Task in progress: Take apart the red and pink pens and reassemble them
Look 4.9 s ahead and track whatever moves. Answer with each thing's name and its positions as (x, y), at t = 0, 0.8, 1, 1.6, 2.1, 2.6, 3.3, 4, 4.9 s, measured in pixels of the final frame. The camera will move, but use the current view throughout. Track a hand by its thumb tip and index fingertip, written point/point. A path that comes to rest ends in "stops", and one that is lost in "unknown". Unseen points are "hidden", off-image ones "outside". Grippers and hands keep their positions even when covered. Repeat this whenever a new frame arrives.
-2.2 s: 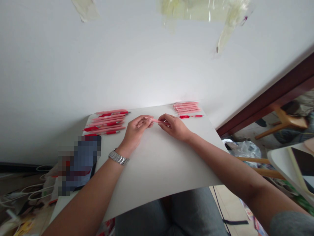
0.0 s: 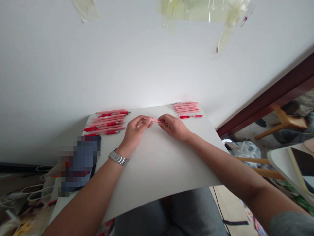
short pink pen front section: (151, 120) (151, 119) (149, 118) (145, 116) (141, 115) (140, 118) (141, 121) (141, 125) (142, 127)
left hand: (151, 120)/(152, 119) (149, 118)/(150, 118) (147, 117)/(149, 117) (143, 114)/(145, 116) (137, 113)/(140, 114) (139, 113)/(142, 119) (143, 119)/(139, 117) (146, 124)/(142, 124) (141, 118)/(141, 117)
right hand: (160, 124)/(160, 124) (160, 124)/(161, 122) (161, 123)/(162, 122) (162, 122)/(163, 122) stops

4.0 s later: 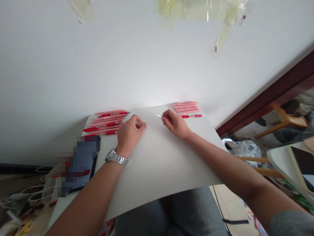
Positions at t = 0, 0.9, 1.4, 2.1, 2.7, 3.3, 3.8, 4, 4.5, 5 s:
short pink pen front section: (141, 125) (142, 127) (142, 127) (142, 127) (142, 127) (142, 127) (142, 127) (143, 127) (149, 127) (149, 127)
small metal spring: (156, 115) (155, 115) (152, 118) (150, 119) (146, 119) (137, 117) (139, 120) (140, 120) stops
left hand: (145, 124)/(142, 124) (141, 118)/(141, 117) (148, 120)/(147, 117) (149, 121)/(149, 120) (145, 119)/(145, 120) (137, 118)/(138, 119) (139, 121)/(139, 121) stops

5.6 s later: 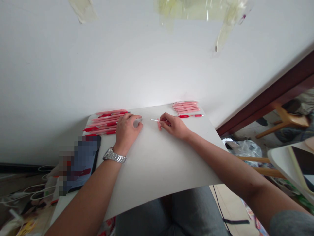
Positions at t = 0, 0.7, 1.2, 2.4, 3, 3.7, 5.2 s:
white pen refill: (158, 120) (158, 120) (158, 120) (158, 120) (156, 123) (151, 119) (135, 125)
left hand: (140, 122)/(141, 118) (137, 120)/(140, 117) (137, 120)/(140, 118) (140, 118)/(144, 116) (151, 123)/(150, 121) (145, 118)/(142, 118) (136, 116)/(134, 114)

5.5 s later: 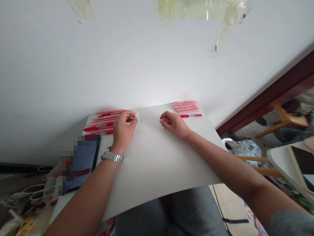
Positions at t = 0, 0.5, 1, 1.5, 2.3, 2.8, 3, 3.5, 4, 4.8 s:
pink pen barrel: (166, 121) (167, 120) (167, 119) (167, 120) (164, 125) (162, 126) (161, 128) (161, 129) (161, 127) (163, 121)
short pink pen front section: hidden hidden (165, 126) (161, 124) (156, 122) (152, 124) (150, 125) (148, 125) (147, 127) hidden
white pen refill: (134, 118) (136, 123) (137, 129) (141, 125) (142, 131) (143, 130) (144, 130) (144, 130) (143, 132) (140, 136)
left hand: (136, 118)/(135, 116) (137, 121)/(138, 121) (139, 121)/(139, 122) (139, 120)/(139, 121) (145, 123)/(143, 122) (143, 122)/(145, 121) (143, 122)/(145, 121) (143, 121)/(146, 120) (147, 123)/(151, 124) (146, 125)/(147, 123)
right hand: (161, 122)/(161, 121) (162, 122)/(163, 122) (163, 121)/(164, 122) (164, 122)/(163, 121) (162, 127)/(157, 127) (160, 129)/(154, 129) (159, 130)/(153, 130) (158, 131)/(152, 131) (160, 129)/(154, 129) (162, 124)/(155, 118)

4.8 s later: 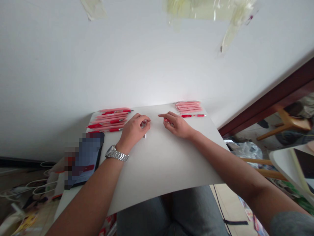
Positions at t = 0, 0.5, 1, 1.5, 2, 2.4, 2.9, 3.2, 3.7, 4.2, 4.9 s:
pink pen barrel: (166, 121) (165, 119) (163, 119) (165, 123) (161, 118) (160, 118) (162, 118) (162, 119) (162, 119) (162, 119) (163, 117)
left hand: (148, 123)/(150, 122) (148, 123)/(149, 121) (151, 121)/(153, 117) (156, 124)/(157, 123) (151, 120)/(152, 119) (151, 121)/(152, 119) (147, 118)/(149, 118) (143, 117)/(144, 118) stops
right hand: (165, 123)/(158, 117) (167, 120)/(159, 113) (164, 121)/(159, 112) (163, 126)/(161, 122) (165, 120)/(164, 116) (166, 117)/(165, 115) (167, 118)/(166, 117) (167, 117)/(165, 118) (167, 118)/(165, 118) (167, 117)/(165, 117) (168, 116)/(167, 116)

